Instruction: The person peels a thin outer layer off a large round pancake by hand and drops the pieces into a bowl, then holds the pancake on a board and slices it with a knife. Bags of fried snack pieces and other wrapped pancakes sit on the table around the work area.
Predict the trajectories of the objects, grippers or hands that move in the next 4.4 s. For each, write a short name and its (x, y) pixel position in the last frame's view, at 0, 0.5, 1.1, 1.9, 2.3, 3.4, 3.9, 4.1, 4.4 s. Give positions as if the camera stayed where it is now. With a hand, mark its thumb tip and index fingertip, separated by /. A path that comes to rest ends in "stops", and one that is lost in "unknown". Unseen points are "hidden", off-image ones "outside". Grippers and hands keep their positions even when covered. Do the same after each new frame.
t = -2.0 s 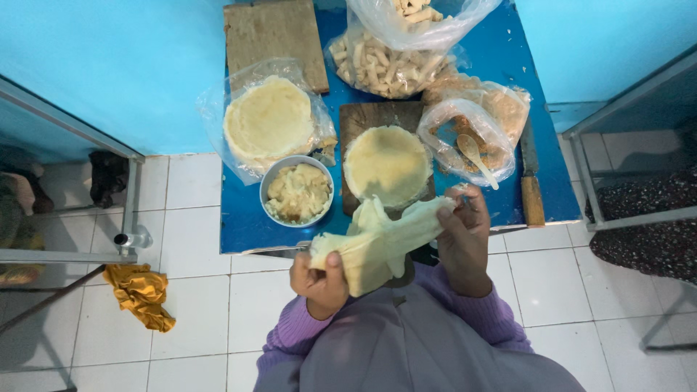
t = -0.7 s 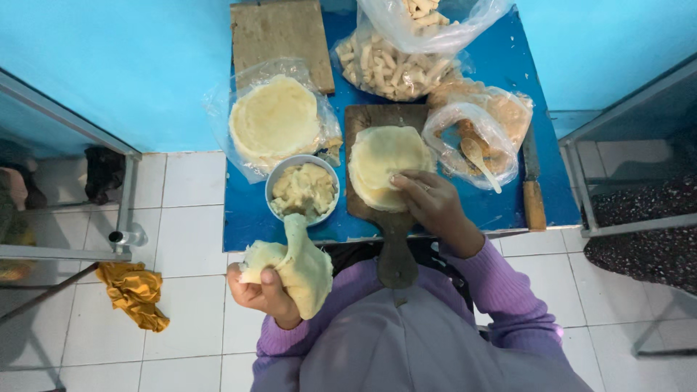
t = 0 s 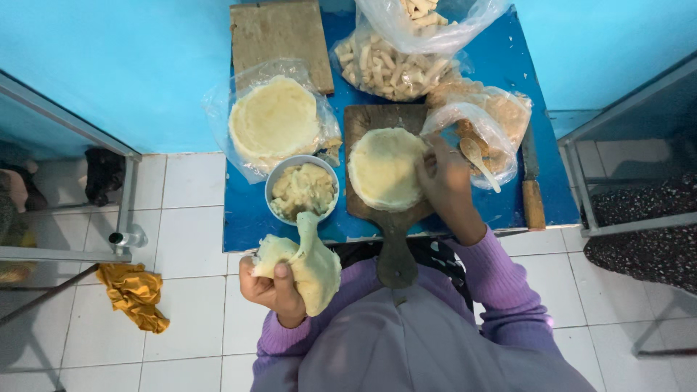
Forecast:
thin round pancake sheet: hidden hidden hidden hidden hidden (397, 215) (433, 216) (473, 213) (411, 111)
thin round pancake sheet: (303, 266) (307, 264) (324, 253) (379, 230) (375, 233) (386, 237) (344, 224) (278, 254) (284, 252)
left hand: (281, 265)/(274, 265) (287, 263)/(279, 263) (317, 244)/(306, 244) (374, 232)/(372, 227) (370, 230)/(372, 226) (382, 238)/(373, 227) (300, 240)/(284, 234) (263, 256)/(248, 252) (261, 257)/(246, 252)
right hand: (417, 161)/(425, 137) (424, 161)/(433, 137) (373, 190)/(360, 176) (375, 256)/(398, 219) (391, 247)/(404, 212) (388, 240)/(406, 194) (467, 204)/(486, 178) (481, 198)/(510, 170) (434, 130)/(455, 96)

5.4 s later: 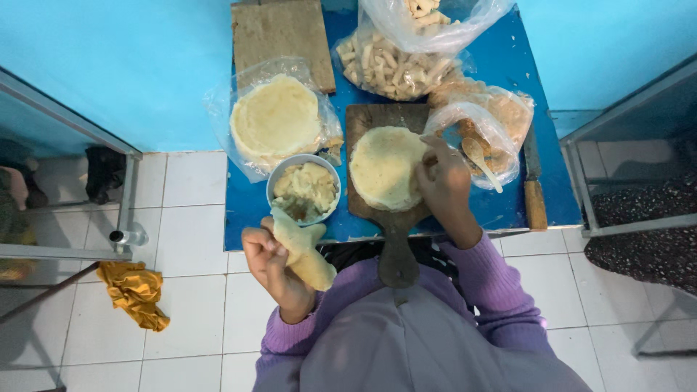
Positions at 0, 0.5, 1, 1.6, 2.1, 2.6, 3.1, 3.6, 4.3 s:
thin round pancake sheet: (302, 250) (319, 247) (409, 216) (406, 174) (413, 163) stops
thin round pancake sheet: (276, 118) (276, 118) (276, 118) (276, 118) (276, 118) (276, 118) (274, 109) (284, 97) (385, 188)
left hand: (284, 249)/(270, 245) (299, 240)/(292, 231) (379, 217)/(371, 184) (350, 148)/(356, 125) (292, 132)/(291, 121) (279, 129)/(274, 119) (304, 131)/(297, 126) (281, 100)/(273, 99) (372, 178)/(372, 173)
right hand: (417, 164)/(424, 140) (418, 165)/(434, 134) (409, 215)/(415, 170) (418, 144)/(424, 108) (414, 152)/(420, 121) (418, 151)/(423, 121) (420, 150)/(426, 125) (423, 150)/(431, 125) (383, 201)/(427, 141)

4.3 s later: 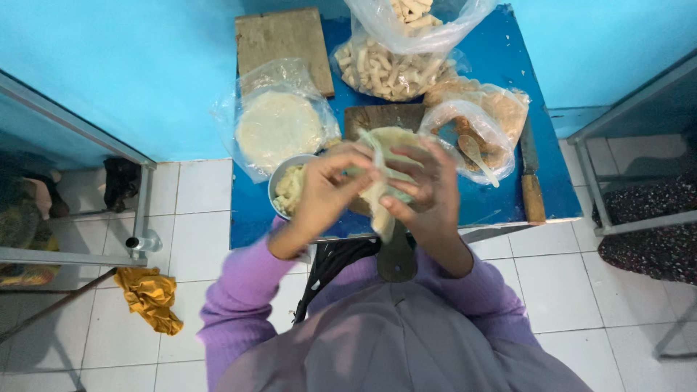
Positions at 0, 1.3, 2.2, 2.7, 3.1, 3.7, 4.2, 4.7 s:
thin round pancake sheet: (378, 185) (399, 219) (409, 235) (409, 220) (401, 234) (399, 239) (411, 242) (408, 240)
left hand: (372, 179)/(372, 173) (391, 223)/(397, 217) (395, 244)/(396, 240) (357, 229)/(360, 233) (343, 217)/(347, 221) (341, 215)/(347, 216) (407, 252)/(394, 217) (385, 260)/(393, 226)
right hand: (384, 200)/(424, 141) (406, 240)/(426, 207) (415, 227)/(428, 193) (455, 215)/(478, 191) (448, 214)/(454, 186) (417, 225)/(428, 192) (406, 234)/(429, 199) (411, 233)/(416, 226)

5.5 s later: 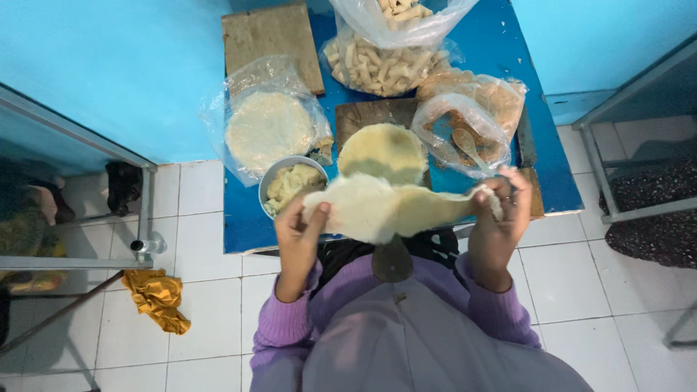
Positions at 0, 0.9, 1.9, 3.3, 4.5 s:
thin round pancake sheet: (354, 207) (384, 156) stops
thin round pancake sheet: (436, 207) (437, 138) (457, 194) (406, 226) (398, 221)
left hand: (326, 207)/(325, 199) (371, 138)/(365, 127) (368, 218)/(369, 197) (374, 217)/(381, 210) (377, 214)/(379, 213)
right hand: (478, 192)/(503, 171) (412, 141)/(424, 98) (442, 174)/(452, 124) (411, 206)/(420, 172) (390, 219)/(399, 186)

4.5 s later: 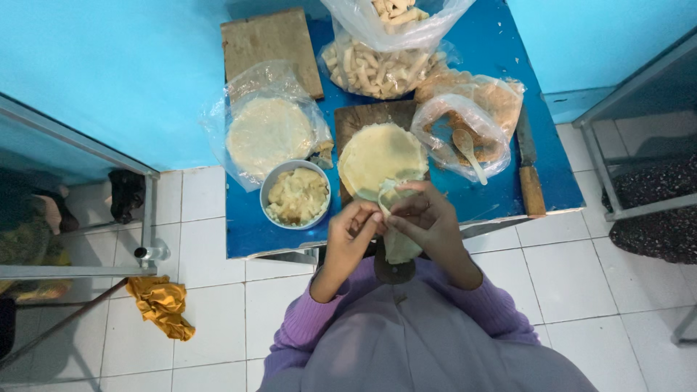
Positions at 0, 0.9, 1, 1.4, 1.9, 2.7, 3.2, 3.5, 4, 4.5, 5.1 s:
thin round pancake sheet: hidden (419, 190) (428, 194) (464, 193) (380, 147) (381, 162) stops
thin round pancake sheet: (400, 223) (376, 204) (365, 206) (333, 236) (280, 243) (282, 239) (287, 237) (289, 236) (295, 235) (335, 230) (367, 235)
left hand: (379, 216)/(381, 215) (341, 213)/(344, 215) (331, 223)/(333, 218) (277, 242)/(282, 226) (240, 253)/(242, 236) (244, 250)/(245, 235) (251, 248)/(251, 234) (253, 246)/(255, 232) (259, 245)/(262, 229) (301, 222)/(309, 210) (345, 199)/(348, 192)
right hand: (392, 221)/(400, 187) (456, 192)/(461, 173) (474, 197)/(477, 169) (507, 178)/(518, 154) (388, 173)/(369, 164) (408, 155)/(411, 127) (420, 156)/(425, 124) (380, 195)/(371, 164) (386, 185)/(382, 148) (415, 146)/(412, 116) (384, 222)/(378, 171)

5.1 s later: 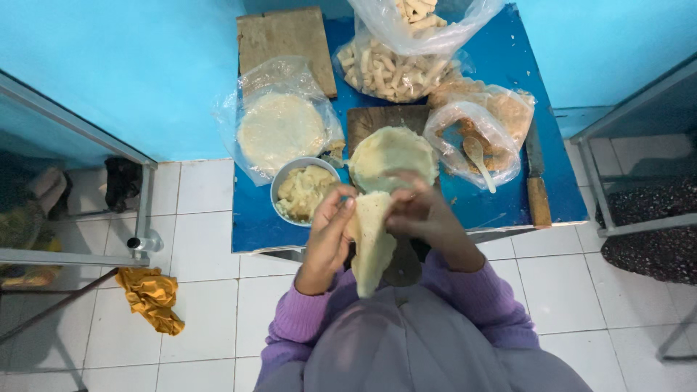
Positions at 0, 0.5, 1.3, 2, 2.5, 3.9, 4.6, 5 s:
thin round pancake sheet: (371, 236) (366, 231) (378, 230) (388, 211) (380, 232) (387, 166) stops
knife with wooden handle: (535, 176) (535, 176) (535, 176) (535, 176) (535, 176) (535, 176) (530, 173) (572, 157)
left hand: (351, 199)/(354, 192) (372, 187)/(371, 174) (357, 204)/(348, 202) (374, 215)/(367, 194) (367, 221)/(354, 225) (390, 201)/(386, 193) (414, 211)/(410, 178) (419, 219)/(404, 177)
right hand: (389, 224)/(386, 173) (381, 217)/(377, 179) (403, 222)/(404, 173) (418, 213)/(426, 171) (417, 250)/(425, 253) (416, 167)/(422, 133) (513, 207)/(547, 169) (555, 192)/(583, 159)

